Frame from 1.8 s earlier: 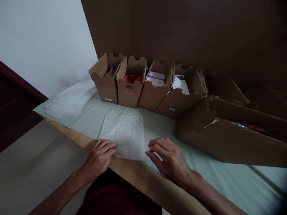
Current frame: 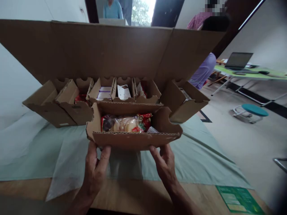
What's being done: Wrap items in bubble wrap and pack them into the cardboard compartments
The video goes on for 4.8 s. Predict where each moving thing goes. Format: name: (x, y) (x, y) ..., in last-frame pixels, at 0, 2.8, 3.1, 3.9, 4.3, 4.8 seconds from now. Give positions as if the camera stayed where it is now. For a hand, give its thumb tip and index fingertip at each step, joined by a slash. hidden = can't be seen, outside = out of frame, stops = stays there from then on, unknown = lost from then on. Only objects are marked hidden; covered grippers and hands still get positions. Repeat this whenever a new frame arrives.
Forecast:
cardboard bin with clear snack packets: (132, 127) hidden (211, 133) (167, 105) (162, 103) (162, 103)
cardboard bin with red and white snack bag: (147, 93) (147, 93) (144, 98) stops
left hand: (110, 146)/(105, 132) (158, 114)/(163, 109) (154, 98)/(154, 97) (148, 108)/(153, 96) (123, 144)/(130, 136) (65, 170)/(71, 162)

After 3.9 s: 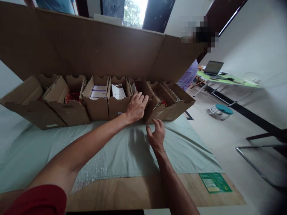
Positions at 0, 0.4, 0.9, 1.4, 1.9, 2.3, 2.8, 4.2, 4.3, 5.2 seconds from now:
small square bubble wrap sheet: (81, 164) (81, 164) (81, 164) (72, 159) (75, 159) (77, 158) (76, 161) (68, 162) (76, 156) (28, 161)
long bubble wrap sheet: outside outside outside outside outside outside outside (128, 133) (134, 132) (138, 146)
left hand: (143, 107)/(147, 96) (120, 143)/(127, 135) (56, 176)/(63, 166) (1, 164)/(8, 155) outside outside outside (34, 166)/(42, 158) (40, 159)/(38, 160) (89, 164)/(93, 146)
right hand: (149, 125)/(153, 118) (149, 129)/(150, 124) (106, 144)/(105, 141) (95, 155)/(90, 150) (94, 155)/(91, 150) (95, 155)/(91, 150) (92, 153)/(88, 148) unknown

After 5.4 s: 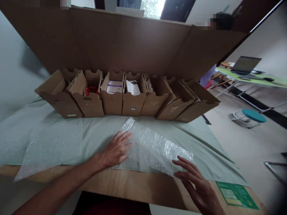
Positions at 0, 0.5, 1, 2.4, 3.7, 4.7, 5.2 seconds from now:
long bubble wrap sheet: (150, 148) (145, 148) (140, 147) (129, 144) (124, 142) (121, 145) (123, 141)
left hand: (126, 154)/(132, 146) (107, 148)/(107, 150) (108, 139)/(105, 143) (123, 158)/(127, 149) (115, 151)/(114, 138) (114, 158)/(117, 157) (115, 149)/(115, 141)
right hand: (182, 175)/(174, 177) (184, 161)/(182, 163) (173, 155)/(173, 154) (160, 163)/(160, 149) (135, 152)/(135, 138) (128, 156)/(125, 154) (126, 157)/(121, 149)

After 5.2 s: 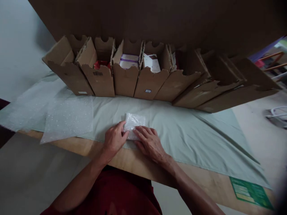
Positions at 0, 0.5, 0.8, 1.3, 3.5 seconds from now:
long bubble wrap sheet: (135, 125) (137, 141) (152, 141) (168, 136) (193, 131)
cardboard bin with red and white snack bag: (180, 76) (180, 76) (180, 76) (181, 78) (188, 127)
left hand: (125, 131)/(126, 124) (134, 139)/(131, 129) (146, 135)/(147, 123) (179, 78)/(180, 82) (147, 148)/(166, 138)
right hand: (136, 141)/(132, 132) (145, 142)/(143, 135) (158, 138)/(154, 133) (175, 133)/(168, 127) (249, 119)/(234, 115)

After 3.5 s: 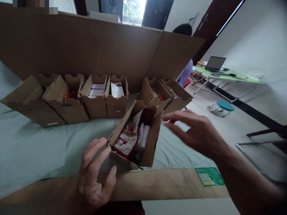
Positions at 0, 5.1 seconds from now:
cardboard bin with red and white snack bag: (136, 135) (140, 121)
left hand: (112, 162)/(118, 148) (131, 161)/(120, 140)
right hand: (164, 122)/(160, 121) (155, 130)/(147, 122)

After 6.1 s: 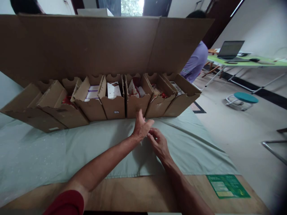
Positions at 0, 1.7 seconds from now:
cardboard bin with red and white snack bag: (138, 97) (132, 94)
left hand: (152, 120)/(142, 108) (92, 189)/(89, 158)
right hand: (148, 133)/(146, 133) (124, 163)/(118, 162)

